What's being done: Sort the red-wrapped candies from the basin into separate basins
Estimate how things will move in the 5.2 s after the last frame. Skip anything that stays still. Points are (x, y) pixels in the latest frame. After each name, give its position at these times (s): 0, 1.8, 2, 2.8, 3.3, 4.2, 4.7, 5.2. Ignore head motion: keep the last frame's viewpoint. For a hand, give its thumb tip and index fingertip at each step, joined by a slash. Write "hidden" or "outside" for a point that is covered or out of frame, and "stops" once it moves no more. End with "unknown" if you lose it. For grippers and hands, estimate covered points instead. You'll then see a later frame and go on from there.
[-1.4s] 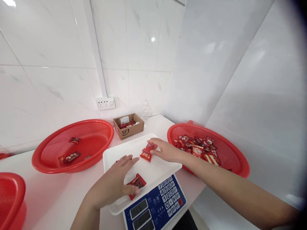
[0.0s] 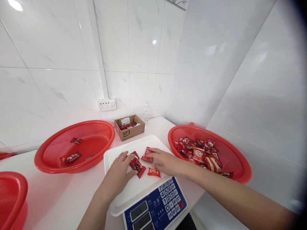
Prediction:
orange-red candy with yellow lettering: (154, 172) (154, 172) (154, 172) (154, 172) (154, 172) (151, 174) (148, 158) (145, 164)
red candy with white rectangular label: hidden hidden hidden (173, 148) (160, 167) (152, 157) (154, 161) (155, 165)
left hand: (135, 169)/(136, 156) (138, 166)/(138, 153) (138, 166)/(138, 153) (139, 168)/(139, 155) (140, 175)/(144, 164) (139, 174)/(139, 159) (138, 177)/(142, 161) (135, 170)/(137, 162)
right hand: (155, 166)/(144, 157) (178, 158)/(177, 157) (178, 151)/(178, 156) (169, 150)/(169, 147) (161, 172)/(152, 162) (156, 182)/(147, 168) (149, 161)/(148, 156) (151, 171)/(147, 164)

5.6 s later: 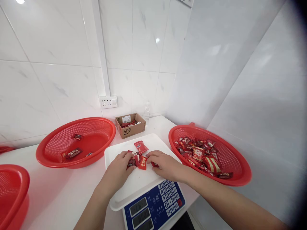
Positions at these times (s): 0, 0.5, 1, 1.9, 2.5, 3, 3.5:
red candy with white rectangular label: (154, 164) (155, 157) (154, 157) (154, 156) (153, 159) (154, 161) (155, 161)
left hand: (134, 164)/(136, 159) (133, 168)/(141, 160) (136, 168)/(140, 158) (137, 168)/(141, 158) (136, 170)/(141, 157) (144, 173)/(141, 154) (161, 161)/(151, 146)
right hand: (154, 168)/(145, 166) (156, 159)/(147, 158) (146, 156)/(139, 149) (154, 160)/(147, 151) (163, 160)/(152, 160) (203, 208)/(196, 204) (201, 204)/(192, 202)

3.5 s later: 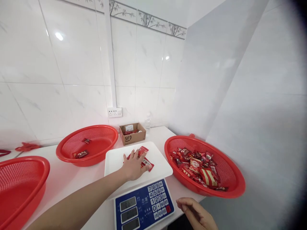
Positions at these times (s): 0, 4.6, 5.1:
red candy with white rectangular label: (148, 165) (142, 169) (142, 169)
red plastic basin: (18, 188) hidden (86, 144)
right hand: (181, 203)/(176, 204) (154, 172)/(151, 162) (148, 169)/(144, 159)

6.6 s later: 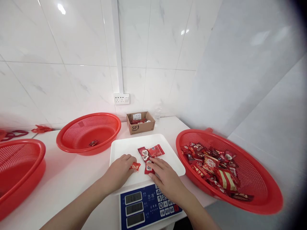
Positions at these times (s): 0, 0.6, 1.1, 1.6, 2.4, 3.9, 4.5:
orange-red candy with yellow lettering: (136, 166) (106, 147) (88, 134) stops
bright red square candy packet: (156, 151) (156, 151) (156, 151) (156, 151) (152, 148) (96, 135) (96, 135)
red candy with white heart label: (145, 154) (145, 154) (142, 146) (113, 132) stops
red candy with white rectangular label: (149, 167) (149, 167) (149, 167) (149, 167) (150, 166) (150, 165) (147, 160)
left hand: (134, 167)/(137, 166) (131, 147)/(138, 143) (135, 147)/(140, 147) (144, 146)/(145, 140) (153, 155)/(148, 150) (139, 157)/(141, 149) (144, 163)/(149, 156)
right hand: (150, 173)/(146, 164) (151, 173)/(146, 164) (150, 173)/(145, 165) (151, 173)/(146, 165) (152, 169)/(148, 160) (156, 168)/(151, 162) (155, 168)/(152, 157)

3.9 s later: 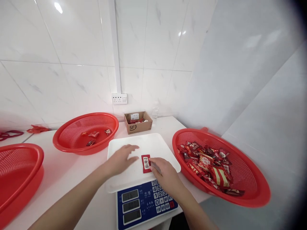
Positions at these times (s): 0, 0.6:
left hand: (136, 156)/(138, 148) (141, 161)/(145, 155)

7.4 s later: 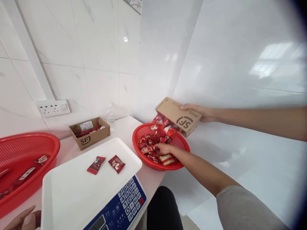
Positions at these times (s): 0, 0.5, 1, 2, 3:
red candy packet with round logo: hidden hidden (137, 141) (107, 174) (106, 177)
small red candy: hidden hidden hidden (84, 182) (100, 196)

